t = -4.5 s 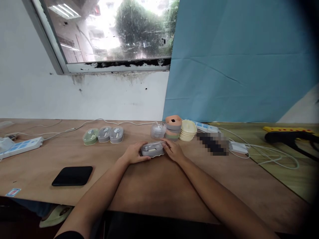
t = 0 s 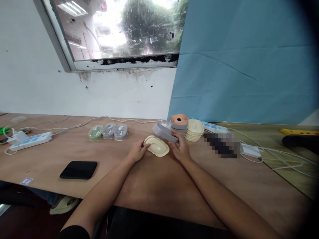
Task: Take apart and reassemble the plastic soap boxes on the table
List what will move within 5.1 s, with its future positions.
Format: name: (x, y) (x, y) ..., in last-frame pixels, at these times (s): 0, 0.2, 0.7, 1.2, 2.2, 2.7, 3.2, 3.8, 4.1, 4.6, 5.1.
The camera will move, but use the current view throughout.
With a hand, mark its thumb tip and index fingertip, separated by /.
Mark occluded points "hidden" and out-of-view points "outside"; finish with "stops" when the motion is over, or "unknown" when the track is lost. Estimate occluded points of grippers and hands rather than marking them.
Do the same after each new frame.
gray slotted soap tray: (165, 133) (173, 130) (176, 137) (181, 144) (178, 145) stops
cream soap box base: (157, 146) (156, 146) (157, 146) (157, 146) (156, 142) (166, 140) (182, 132) (199, 124) (198, 125) (196, 124) (195, 125)
left hand: (149, 144)/(149, 143) (149, 144)/(149, 144) (149, 144)/(149, 144) (149, 144)/(149, 145) (148, 141)/(148, 144) (144, 137)/(148, 140) (147, 141)/(148, 142) stops
right hand: (170, 142)/(172, 135) (176, 140)/(180, 133) (188, 133)/(183, 134) (187, 138)/(185, 141) (184, 138)/(182, 132) (177, 144)/(175, 140) unknown

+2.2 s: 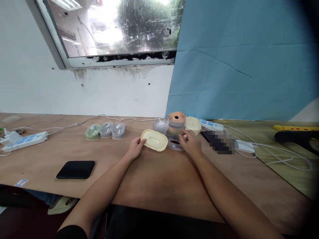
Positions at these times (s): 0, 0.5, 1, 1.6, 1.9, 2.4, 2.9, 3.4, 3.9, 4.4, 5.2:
gray slotted soap tray: (174, 143) (174, 143) (174, 143) (174, 143) (174, 143) (174, 143) (174, 143) (174, 143) (174, 143) (174, 143) (167, 142)
cream soap box base: (154, 140) (163, 138) (179, 130) (196, 121) (195, 122) (193, 122) stops
clear soap box lid: (119, 128) (119, 128) (119, 128) (119, 128) (119, 128) (119, 128) (119, 128) (119, 128) (119, 128) (119, 127) (136, 133)
gray slotted soap tray: (119, 132) (119, 132) (119, 132) (119, 132) (119, 132) (119, 132) (119, 132) (119, 132) (119, 132) (120, 131) (136, 137)
left hand: (146, 139)/(146, 142) (142, 136)/(146, 139) (145, 139)/(146, 140) (146, 140)/(146, 141) (146, 140)/(147, 141) (146, 141)/(147, 141) (146, 141)/(147, 142) (146, 141)/(147, 142) (144, 141)/(145, 140) (125, 134)/(118, 128) (141, 141)/(137, 134)
right hand: (181, 136)/(179, 130) (174, 141)/(172, 137) unknown

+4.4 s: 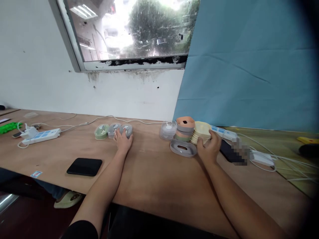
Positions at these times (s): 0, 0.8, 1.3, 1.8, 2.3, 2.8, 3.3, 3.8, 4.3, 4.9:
gray slotted soap tray: (183, 148) (175, 146) (182, 148) stops
clear soap box lid: (127, 128) (143, 135) (152, 148) (155, 150) (156, 149) (156, 148) (158, 145) (154, 142) (167, 126) (168, 125)
gray slotted soap tray: (127, 132) (143, 139) (152, 152) (155, 154) (156, 154) (155, 155) (155, 154) stops
cream soap box base: hidden (144, 145) (152, 160) (155, 162) (156, 161) stops
left hand: (132, 135)/(126, 129) (147, 143)/(144, 136) (152, 152)/(151, 141) (153, 151)/(154, 143) (156, 161)/(156, 143) (156, 157)/(155, 143) (155, 150)/(151, 136) (146, 137)/(144, 132) (156, 148)/(152, 139) (160, 159)/(157, 144)
right hand: (200, 139)/(209, 130) (176, 147)/(175, 141) (164, 157)/(162, 144) (162, 161)/(160, 146) (163, 160)/(161, 145) (165, 156)/(162, 143) (170, 148)/(168, 141) (168, 150)/(163, 146) (170, 127)/(167, 126) (169, 132)/(167, 130)

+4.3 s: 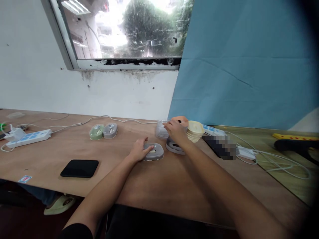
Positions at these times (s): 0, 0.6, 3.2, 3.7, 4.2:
gray slotted soap tray: (153, 151) (154, 151) (154, 141) (151, 139) (148, 137)
cream soap box base: (153, 159) (154, 159) (199, 125) (196, 126) (196, 126)
left hand: (153, 146)/(148, 138) (157, 157)/(153, 142) (150, 142)/(149, 139) unknown
right hand: (166, 127)/(163, 125) (165, 131)/(162, 129) (205, 131)/(211, 132) (200, 133)/(204, 132) (170, 145)/(170, 140)

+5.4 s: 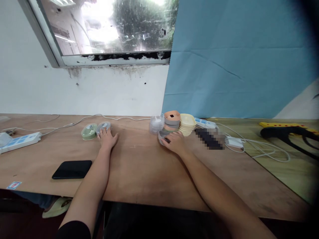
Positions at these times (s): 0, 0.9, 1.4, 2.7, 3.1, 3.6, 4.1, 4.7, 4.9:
clear soap box lid: (104, 126) (131, 136) (144, 140) (158, 112) (154, 122) (157, 119) stops
gray slotted soap tray: (104, 129) (132, 140) (144, 143) (144, 144) (144, 144) (144, 143) (144, 136) (175, 126) (176, 128)
cream soap box base: hidden (132, 147) (145, 149) (146, 150) (146, 151) (145, 150) (145, 151) (147, 148) (148, 148)
left hand: (118, 134)/(110, 128) (135, 142)/(134, 134) (145, 152)/(143, 135) (143, 141)/(139, 131) (145, 144)/(141, 133) (147, 152)/(145, 136) (142, 142)/(142, 134) (146, 143)/(148, 139) (150, 151)/(149, 141)
right hand: (163, 139)/(166, 140) (150, 154)/(149, 147) (151, 151)/(148, 138) (157, 121)/(156, 121) (152, 120)/(154, 121) (151, 138)/(149, 133) (154, 145)/(151, 137) (185, 128)/(182, 132) (188, 129)/(187, 134)

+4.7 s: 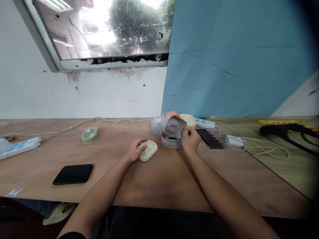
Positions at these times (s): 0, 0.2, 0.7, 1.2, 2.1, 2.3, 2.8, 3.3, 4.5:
gray slotted soap tray: (175, 127) (176, 129) (173, 137) stops
cream soap box base: (148, 150) (149, 150) (149, 149) (141, 138) (196, 117) (189, 120) stops
clear soap box lid: (90, 133) (90, 133) (90, 133) (90, 133) (90, 133) (90, 133) (90, 133) (90, 132) (147, 145)
green slotted soap tray with base: (90, 137) (90, 137) (90, 137) (90, 137) (90, 137) (90, 137) (90, 137) (89, 136) (147, 149)
left hand: (147, 145)/(148, 141) (151, 153)/(150, 142) (152, 162)/(150, 144) (141, 139)/(137, 130) (146, 143)/(147, 137) (147, 144)/(148, 139) (140, 140)/(140, 136) (104, 134)/(95, 132) (148, 154)/(147, 140)
right hand: (185, 129)/(182, 133) (188, 130)/(188, 135) (185, 131)/(188, 138) (153, 152)/(152, 143) (198, 128)/(196, 125) (196, 128)/(194, 123) (191, 129)/(194, 122) (194, 130)/(200, 123) (151, 154)/(148, 142)

